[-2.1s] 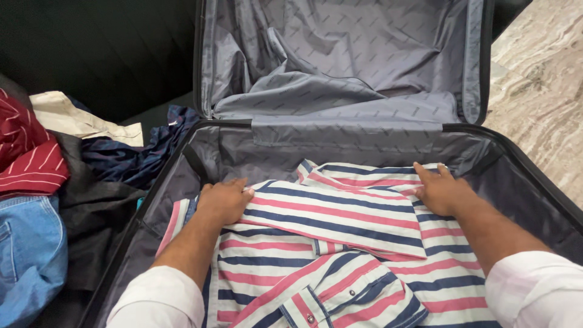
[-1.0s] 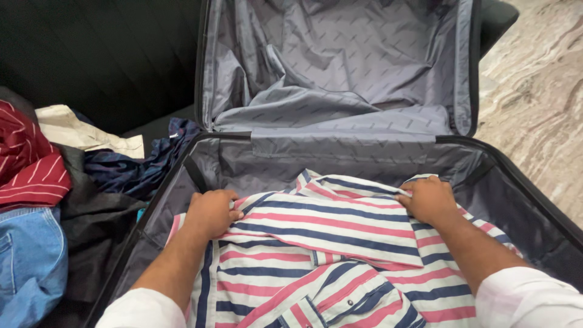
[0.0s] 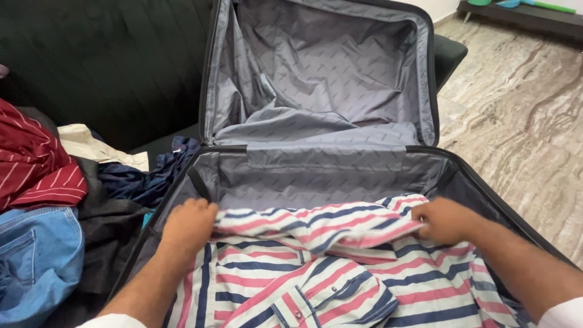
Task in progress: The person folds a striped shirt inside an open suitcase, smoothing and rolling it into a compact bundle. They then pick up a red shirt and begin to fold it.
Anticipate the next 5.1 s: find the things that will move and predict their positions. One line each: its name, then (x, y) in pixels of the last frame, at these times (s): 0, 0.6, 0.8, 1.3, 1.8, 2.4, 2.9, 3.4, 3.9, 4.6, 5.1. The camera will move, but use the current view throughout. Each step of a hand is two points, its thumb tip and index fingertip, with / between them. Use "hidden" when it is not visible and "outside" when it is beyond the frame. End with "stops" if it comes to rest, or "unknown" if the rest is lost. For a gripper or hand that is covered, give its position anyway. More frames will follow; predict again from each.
pink, navy and white striped shirt: (328, 264) (330, 268) (330, 268) (326, 265) (325, 266) (327, 267) (324, 264) (325, 262) (326, 261) (324, 256) (321, 243)
left hand: (208, 220)/(209, 216) (210, 239)/(209, 232) (202, 244)/(211, 240) (271, 250)/(271, 214) (271, 267)/(274, 230) (249, 245)/(242, 214) outside/(309, 321) outside (297, 290)/(290, 271) (234, 261)/(241, 247) (214, 237)/(217, 231)
right hand: (421, 235)/(417, 226) (419, 250)/(432, 255) (429, 264)/(441, 259) (368, 242)/(365, 216) (357, 273)/(348, 237) (390, 243)/(396, 211) (351, 320)/(349, 307) (354, 323)/(350, 307) (356, 277)/(350, 264) (411, 276)/(398, 257) (420, 235)/(415, 217)

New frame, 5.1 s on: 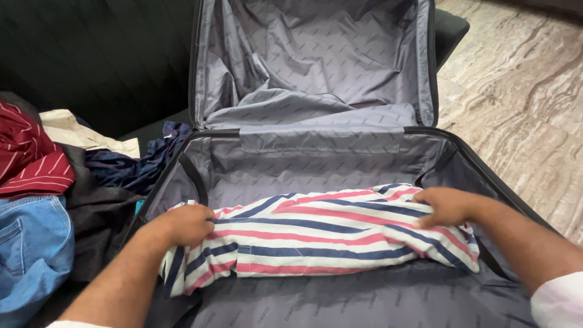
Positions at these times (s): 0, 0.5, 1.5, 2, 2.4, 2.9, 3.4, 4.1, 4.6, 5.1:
left hand: (209, 230)/(212, 224) (210, 220)/(203, 201) (203, 203)/(204, 201) (281, 242)/(273, 211) (247, 223)/(240, 196) (244, 219)/(235, 200) (246, 221)/(236, 203) (231, 227)/(226, 217) (236, 220)/(220, 223) (227, 218)/(218, 208)
right hand: (418, 225)/(413, 206) (425, 193)/(438, 171) (439, 191)/(436, 178) (358, 245)/(354, 213) (416, 216)/(420, 192) (378, 241)/(371, 211) (390, 247)/(372, 234) (391, 264)/(394, 261) (409, 206)/(412, 203) (431, 202)/(427, 179)

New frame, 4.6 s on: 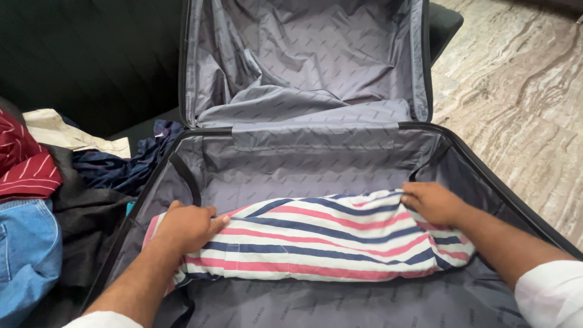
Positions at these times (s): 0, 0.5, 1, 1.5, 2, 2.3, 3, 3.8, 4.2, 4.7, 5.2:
pink, navy and white striped shirt: (310, 238) (308, 231) (308, 229) (310, 227) (309, 226) (309, 223) stops
left hand: (227, 219)/(211, 223) (218, 218)/(209, 207) (259, 257)/(246, 211) (257, 261)/(243, 212) (264, 274)/(272, 220) (263, 255)/(264, 227) (255, 248)/(261, 229) (253, 239)/(256, 230) stops
right hand: (401, 200)/(404, 197) (423, 195)/(418, 173) (431, 222)/(439, 215) (438, 200)/(435, 190) (438, 238)/(461, 227) (429, 237)/(419, 214) (448, 209)/(440, 203) (415, 210)/(426, 214) (415, 179)/(406, 184) (419, 194)/(415, 187) (429, 167)/(421, 186)

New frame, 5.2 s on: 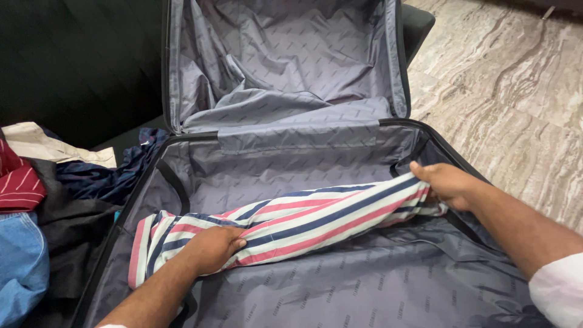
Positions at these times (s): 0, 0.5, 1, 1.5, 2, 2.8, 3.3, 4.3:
pink, navy and white striped shirt: (296, 225) (295, 226) (297, 227) (301, 228) (309, 233) (312, 234) (313, 236) (315, 227)
left hand: (243, 241)/(245, 236) (242, 242)/(244, 236) (243, 248)/(244, 233) (254, 264)/(257, 236) (244, 222)/(235, 213) (209, 252)/(204, 226) (200, 255)/(201, 235) (219, 214)/(209, 246)
right hand: (414, 165)/(407, 185) (442, 230)/(413, 214) (482, 228)/(473, 211) (385, 226)/(378, 192) (383, 208)/(386, 180) (397, 237)/(389, 190) (402, 226)/(398, 209) (405, 248)/(390, 217)

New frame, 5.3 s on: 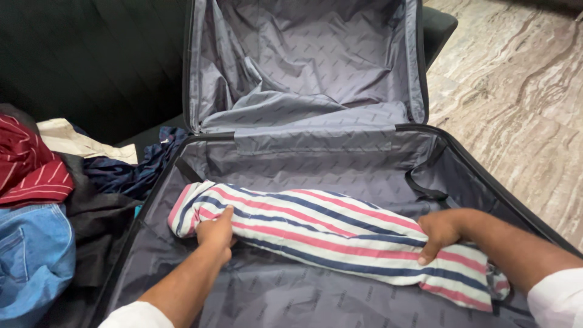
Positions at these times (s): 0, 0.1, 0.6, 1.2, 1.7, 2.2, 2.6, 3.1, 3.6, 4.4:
pink, navy and white striped shirt: (332, 232) (331, 233) (329, 228) (328, 206) (325, 173) (316, 185) (317, 203) (312, 205) (309, 206) (305, 209)
left hand: (231, 209)/(228, 217) (235, 210)/(222, 221) (234, 201)/(226, 186) (245, 146)/(228, 126) (286, 137)/(273, 113) (310, 203)/(309, 199) (297, 262)/(292, 246) (307, 268)/(304, 241) (315, 245)/(320, 251) (233, 215)/(242, 207)
right hand: (427, 266)/(416, 252) (423, 266)/(410, 244) (423, 258)/(401, 246) (420, 252)/(387, 235) (356, 239)/(348, 230) (348, 272)/(331, 261) (360, 265)/(379, 272) (346, 238)/(358, 242) (327, 282)/(307, 270) (356, 281)/(350, 239)

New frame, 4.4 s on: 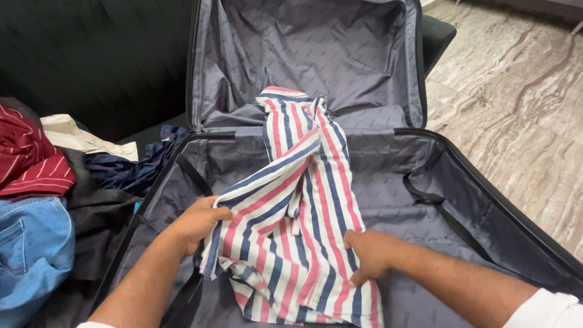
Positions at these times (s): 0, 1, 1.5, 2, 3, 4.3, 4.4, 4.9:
pink, navy and white striped shirt: (305, 211) (311, 210) (312, 210) (321, 209) stops
left hand: (234, 215)/(244, 208) (300, 257)/(287, 261) (308, 234)/(296, 240) (317, 268)/(303, 254) (317, 278)/(313, 247) (315, 293)/(308, 243) (313, 292)/(306, 243) (312, 290)/(300, 240)
right hand: (354, 285)/(349, 243) (319, 243)/(324, 244) (321, 232)/(327, 246) (336, 242)/(325, 234) (360, 267)/(348, 251) (348, 226)/(345, 232) (353, 221)/(352, 224) (361, 253)/(379, 256)

